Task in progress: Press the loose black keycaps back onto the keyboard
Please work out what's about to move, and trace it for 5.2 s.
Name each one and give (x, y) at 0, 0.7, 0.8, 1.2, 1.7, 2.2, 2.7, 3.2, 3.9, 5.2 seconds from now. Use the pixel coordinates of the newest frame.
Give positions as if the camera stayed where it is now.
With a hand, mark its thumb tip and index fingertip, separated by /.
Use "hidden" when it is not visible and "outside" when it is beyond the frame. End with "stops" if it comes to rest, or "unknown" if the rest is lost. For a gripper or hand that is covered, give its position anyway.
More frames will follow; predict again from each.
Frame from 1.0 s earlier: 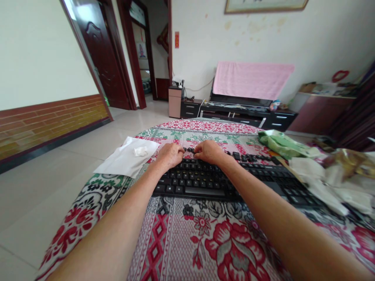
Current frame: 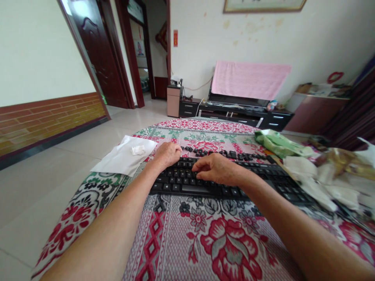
small black keycap: hidden hidden hidden hidden hidden hidden (202, 151) (198, 151) (198, 151) (202, 170)
left hand: (179, 151)/(182, 153) (179, 151)/(182, 152) (179, 151)/(182, 152) (179, 151)/(181, 152) (179, 151)/(182, 152) (179, 152)/(181, 153) (179, 151)/(182, 153) (179, 151)/(182, 152) (179, 151)/(182, 152) (190, 155)/(191, 157)
right hand: (201, 176)/(194, 175) (198, 177)/(195, 175) (198, 178)/(196, 175) (197, 177)/(196, 176) (197, 175)/(196, 175) (198, 175)/(196, 176) (205, 153)/(200, 155) (200, 152)/(198, 154) (201, 151)/(201, 155) (206, 173)/(205, 178)

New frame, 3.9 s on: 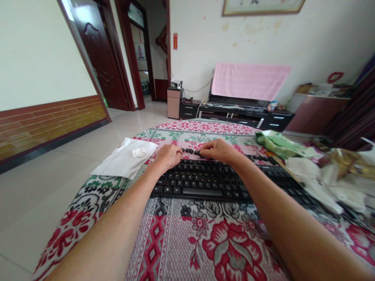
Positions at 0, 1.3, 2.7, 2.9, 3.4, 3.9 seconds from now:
small black keycap: (199, 153) (203, 172) (205, 148) (204, 146) (202, 158) (202, 169)
left hand: (180, 153)/(183, 154) (191, 157)/(192, 159) (202, 155)/(205, 154) (201, 150)/(202, 150) (199, 163)/(199, 164) (197, 172)/(197, 173)
right hand: (202, 153)/(202, 157) (207, 176)/(207, 181) (211, 149)/(211, 153) (209, 148)/(208, 151) (206, 159)/(203, 159) (206, 170)/(205, 173)

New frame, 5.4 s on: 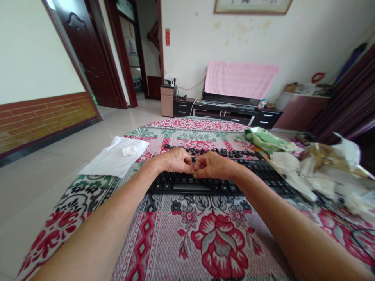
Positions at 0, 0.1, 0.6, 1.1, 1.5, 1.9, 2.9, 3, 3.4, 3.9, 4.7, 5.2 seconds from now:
left hand: (191, 173)/(189, 173) (191, 173)/(189, 174) (193, 174)/(189, 175) (192, 172)/(190, 175) (193, 173)/(189, 174) (193, 174)/(188, 173) (191, 174)/(189, 174) (191, 174)/(189, 175) (192, 175)/(193, 177) (193, 173)/(192, 175) (176, 156)/(178, 158) (176, 157)/(179, 157)
right hand: (198, 176)/(197, 174) (198, 177)/(197, 175) (197, 174)/(198, 177) (198, 172)/(197, 177) (200, 174)/(201, 177) (197, 173)/(203, 176) (199, 172)/(197, 178) (201, 173)/(195, 177) (206, 175)/(198, 173) (207, 173)/(198, 171) (219, 167)/(210, 163) (230, 163)/(221, 159)

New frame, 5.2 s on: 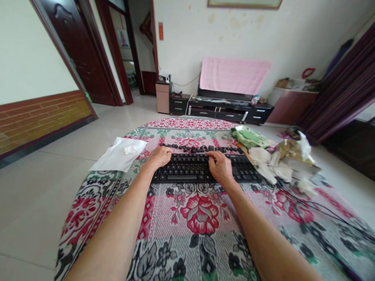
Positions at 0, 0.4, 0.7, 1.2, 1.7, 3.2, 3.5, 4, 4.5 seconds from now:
small black keycap: hidden hidden hidden (190, 147) (183, 148) (190, 158) (189, 157) (189, 166) (188, 166)
left hand: (170, 153)/(173, 154) (170, 153)/(173, 154) (173, 152)/(172, 155) (174, 152)/(172, 154) (173, 152)/(172, 154) (189, 159)/(191, 156) (189, 159)/(191, 156) (183, 158)/(184, 158) (187, 166)/(186, 167)
right hand: (212, 158)/(206, 155) (211, 159)/(206, 156) (211, 159)/(206, 156) (195, 149)/(191, 148) (187, 149)/(183, 150) (193, 161)/(189, 159) (192, 160)/(189, 157) (192, 168)/(189, 166) (191, 168)/(189, 168)

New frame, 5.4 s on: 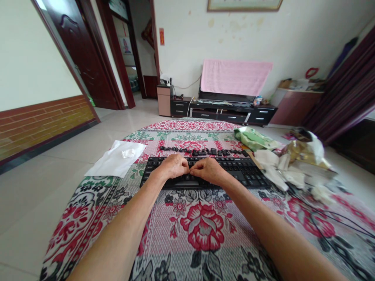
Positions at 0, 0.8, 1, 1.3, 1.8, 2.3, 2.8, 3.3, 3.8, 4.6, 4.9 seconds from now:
small black keycap: hidden (190, 153) (190, 153) (183, 153) (181, 147) (192, 156) (191, 159) stops
left hand: (187, 170)/(187, 172) (187, 169)/(187, 170) (184, 161)/(183, 164) (175, 151)/(175, 154) (177, 150)/(178, 150) (189, 156)/(191, 153) (189, 158)/(190, 157) stops
right hand: (192, 172)/(191, 174) (199, 152)/(191, 153) (197, 152)/(193, 151) (188, 153)/(183, 153) (185, 146)/(182, 148) (194, 155)/(192, 156) (194, 157)/(192, 160) (192, 157)/(191, 156) stops

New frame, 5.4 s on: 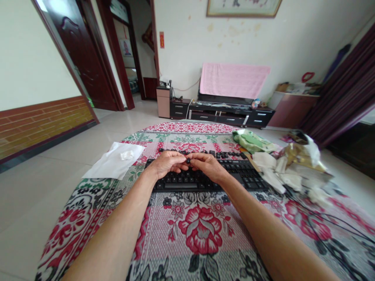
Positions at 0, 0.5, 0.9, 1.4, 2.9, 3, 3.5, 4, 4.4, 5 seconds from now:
small black keycap: (188, 161) (188, 162) (188, 163) (187, 163) (187, 162) (187, 162) (187, 163) (187, 163) (189, 166) (192, 170)
left hand: (187, 159)/(186, 161) (186, 160)/(187, 161) (187, 161)/(186, 163) (185, 163)/(186, 162) (185, 161)/(185, 164) (186, 161)/(185, 164) (185, 161)/(185, 164) (185, 165)/(184, 168) (183, 162)/(181, 166) (183, 163)/(182, 166)
right hand: (192, 162)/(186, 159) (192, 161)/(186, 159) (191, 163)/(187, 161) (191, 164)/(188, 159) (192, 161)/(189, 161) (191, 162)/(188, 161) (190, 163)/(187, 163) (191, 165)/(187, 163) (191, 167)/(188, 167) (194, 170)/(192, 173)

